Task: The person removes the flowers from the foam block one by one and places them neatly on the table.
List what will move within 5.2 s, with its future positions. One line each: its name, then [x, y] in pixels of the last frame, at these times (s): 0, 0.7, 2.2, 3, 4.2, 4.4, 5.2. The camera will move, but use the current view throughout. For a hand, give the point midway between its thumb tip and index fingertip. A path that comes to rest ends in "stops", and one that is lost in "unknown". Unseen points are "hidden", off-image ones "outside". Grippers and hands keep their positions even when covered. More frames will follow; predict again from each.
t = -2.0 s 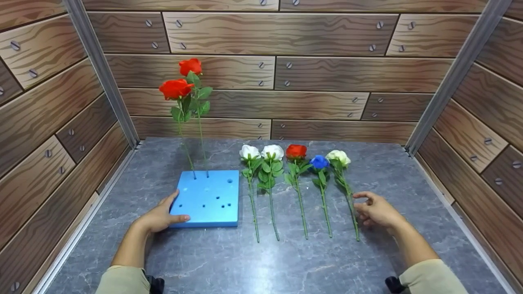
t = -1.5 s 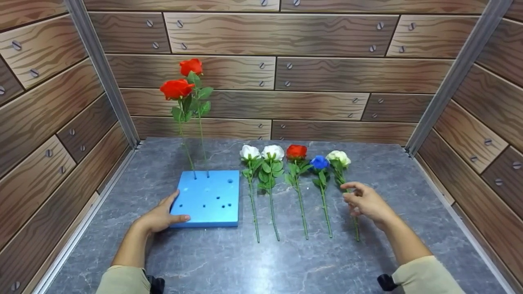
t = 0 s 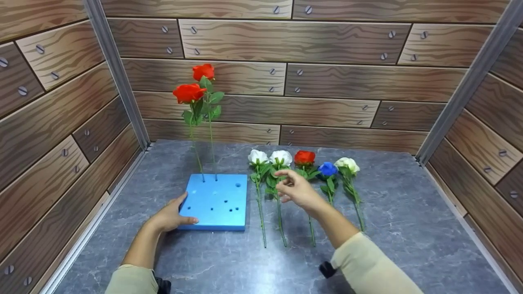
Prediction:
red rose with longer stem: [210, 122] [210, 122] [210, 122] [210, 122] [221, 125] [221, 125] [228, 125]
right hand: [282, 183] [256, 176] [228, 167] stops

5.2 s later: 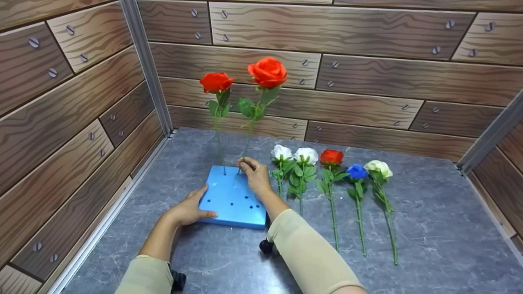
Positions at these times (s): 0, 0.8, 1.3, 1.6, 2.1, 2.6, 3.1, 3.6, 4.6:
red rose with longer stem: [253, 118] [274, 113] [273, 113] [272, 116] [278, 123] [283, 133] [296, 141] [305, 150] [318, 168]
right hand: [248, 166] [255, 161] [262, 165] [266, 169] [273, 177] [282, 184] [293, 192] [303, 199] [318, 212]

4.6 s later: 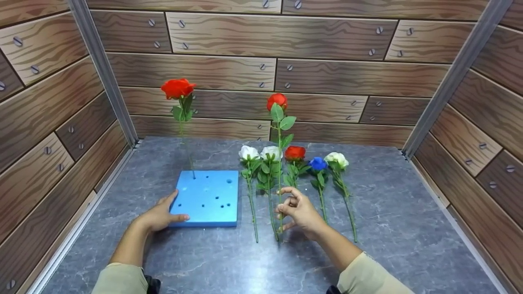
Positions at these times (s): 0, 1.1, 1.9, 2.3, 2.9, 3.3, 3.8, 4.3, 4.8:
red rose with longer stem: [280, 162] [308, 164] [323, 180] [336, 181] [352, 186] [368, 186] [377, 194] [377, 200] [375, 202]
right hand: [284, 203] [313, 207] [333, 218] [345, 219] [361, 223] [375, 221] [384, 225] [388, 231] [389, 232]

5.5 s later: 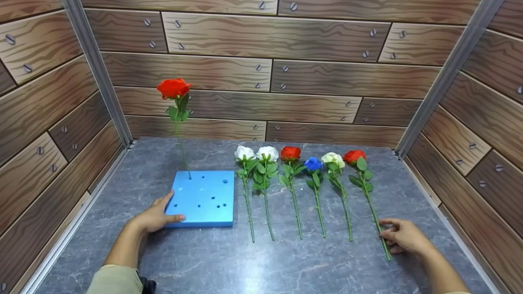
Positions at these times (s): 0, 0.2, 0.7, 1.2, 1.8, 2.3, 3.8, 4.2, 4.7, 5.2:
right hand: [383, 229] [383, 226] [373, 212] [343, 203] [300, 196] [267, 182] [216, 165] [203, 163] [198, 168] [198, 170]

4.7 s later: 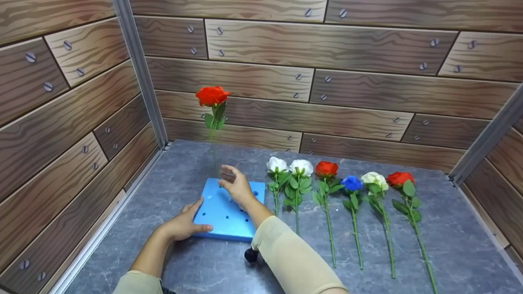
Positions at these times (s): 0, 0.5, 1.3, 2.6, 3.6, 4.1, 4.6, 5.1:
red rose with wide bloom: [212, 136] [212, 136] [221, 145] [241, 137] [248, 141] [247, 145] [247, 154] [259, 162]
right hand: [229, 177] [228, 179] [226, 184] [235, 172] [240, 180] [244, 192] [250, 202] [263, 208]

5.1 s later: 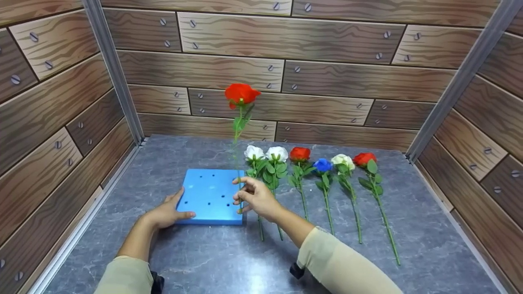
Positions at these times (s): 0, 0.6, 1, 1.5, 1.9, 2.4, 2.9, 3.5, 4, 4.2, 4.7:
red rose with wide bloom: [236, 146] [260, 152] [278, 155] [305, 157] [322, 156] [344, 159] [371, 167] [397, 181] [405, 194] [406, 198] [401, 202]
right hand: [242, 191] [267, 194] [286, 198] [314, 198] [332, 197] [354, 197] [378, 202] [402, 213] [413, 222] [414, 226] [418, 228]

